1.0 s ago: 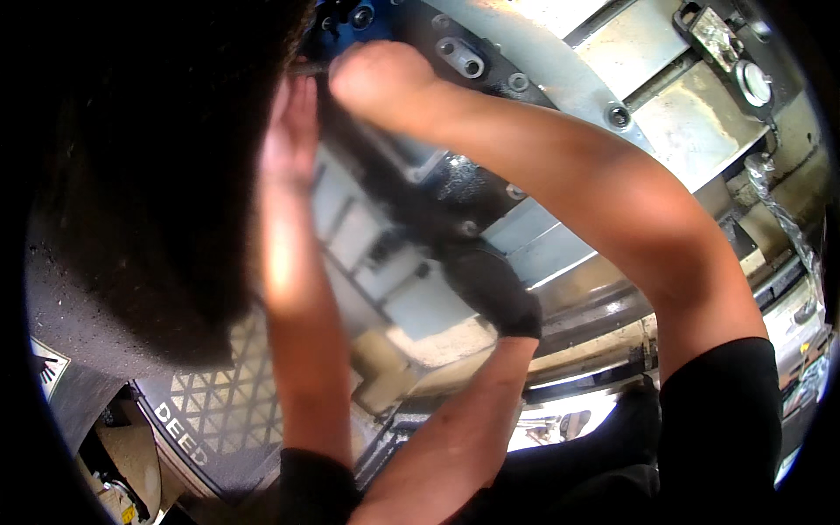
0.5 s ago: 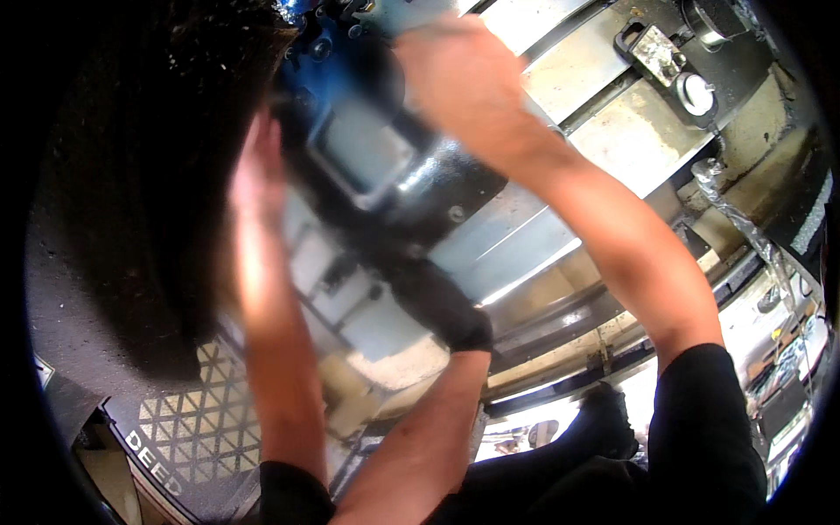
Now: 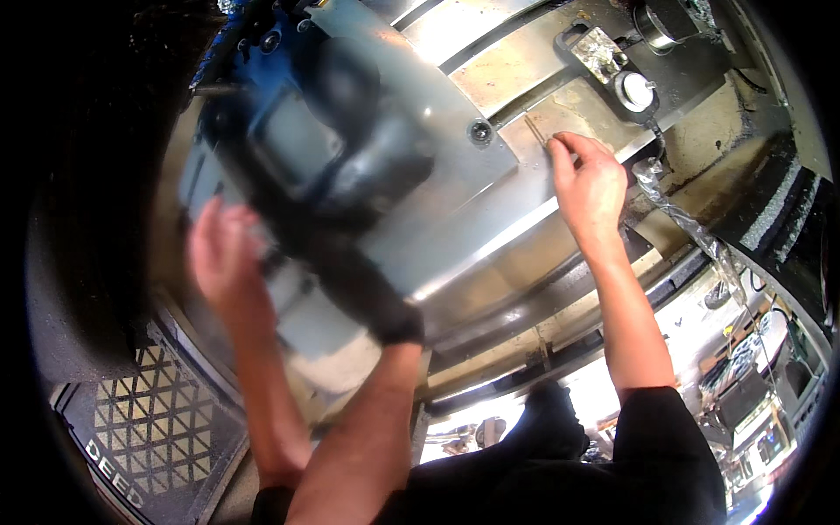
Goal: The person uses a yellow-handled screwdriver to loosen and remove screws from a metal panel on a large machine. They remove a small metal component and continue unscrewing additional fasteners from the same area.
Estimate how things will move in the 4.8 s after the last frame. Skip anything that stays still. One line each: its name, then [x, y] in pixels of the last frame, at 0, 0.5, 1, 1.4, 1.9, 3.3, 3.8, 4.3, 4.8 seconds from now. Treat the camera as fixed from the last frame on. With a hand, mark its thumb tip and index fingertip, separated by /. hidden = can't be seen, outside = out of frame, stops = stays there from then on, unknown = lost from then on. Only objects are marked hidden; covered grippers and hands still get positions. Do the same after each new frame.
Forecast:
black handwheel control pendant with cable: [612, 71] [610, 67] [624, 54] [458, 261] [413, 303] [391, 313] [388, 310] [396, 291] [412, 275]
left hand: [233, 220]/[217, 197] [288, 253]/[277, 213] [365, 283]/[354, 220] [356, 329]/[416, 230] [423, 344]/[425, 276] [413, 360]/[406, 274] [397, 361]/[397, 271] [405, 348]/[403, 256] [415, 332]/[414, 243]
right hand: [558, 141]/[561, 139] [612, 98]/[655, 72] [626, 92]/[648, 73] [481, 323]/[506, 257] [451, 350]/[461, 305] [425, 341]/[423, 327] [447, 361]/[432, 341] [451, 338]/[448, 319] [466, 321]/[460, 299]

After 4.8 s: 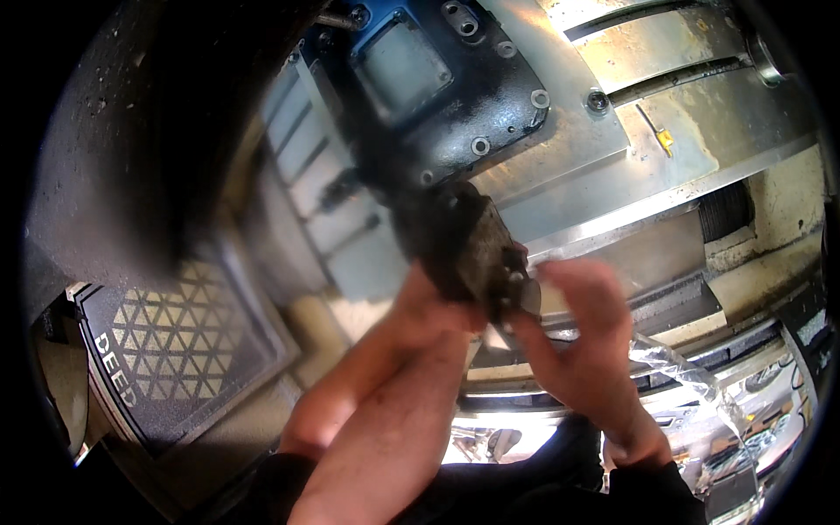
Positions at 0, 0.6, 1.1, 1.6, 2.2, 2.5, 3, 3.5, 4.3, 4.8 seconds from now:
black handwheel control pendant with cable: [488, 260] [505, 259] [502, 256] [494, 254] [490, 260] [489, 255] [490, 257] [482, 249] [483, 241] [493, 232]
left hand: [474, 327]/[498, 226] [487, 309]/[509, 221] [480, 329]/[505, 220] [473, 331]/[504, 222] [483, 329]/[501, 218] [475, 330]/[507, 220] [477, 319]/[508, 226] [474, 324]/[501, 216] [470, 319]/[504, 204] [473, 312]/[507, 198]
right hand: [533, 329]/[534, 304] [535, 320]/[553, 277] [516, 303]/[528, 279] [515, 303]/[527, 279] [526, 320]/[542, 271] [520, 301]/[528, 280] [519, 299]/[527, 275] [527, 341]/[534, 305] [540, 325]/[540, 290] [545, 327]/[544, 297]

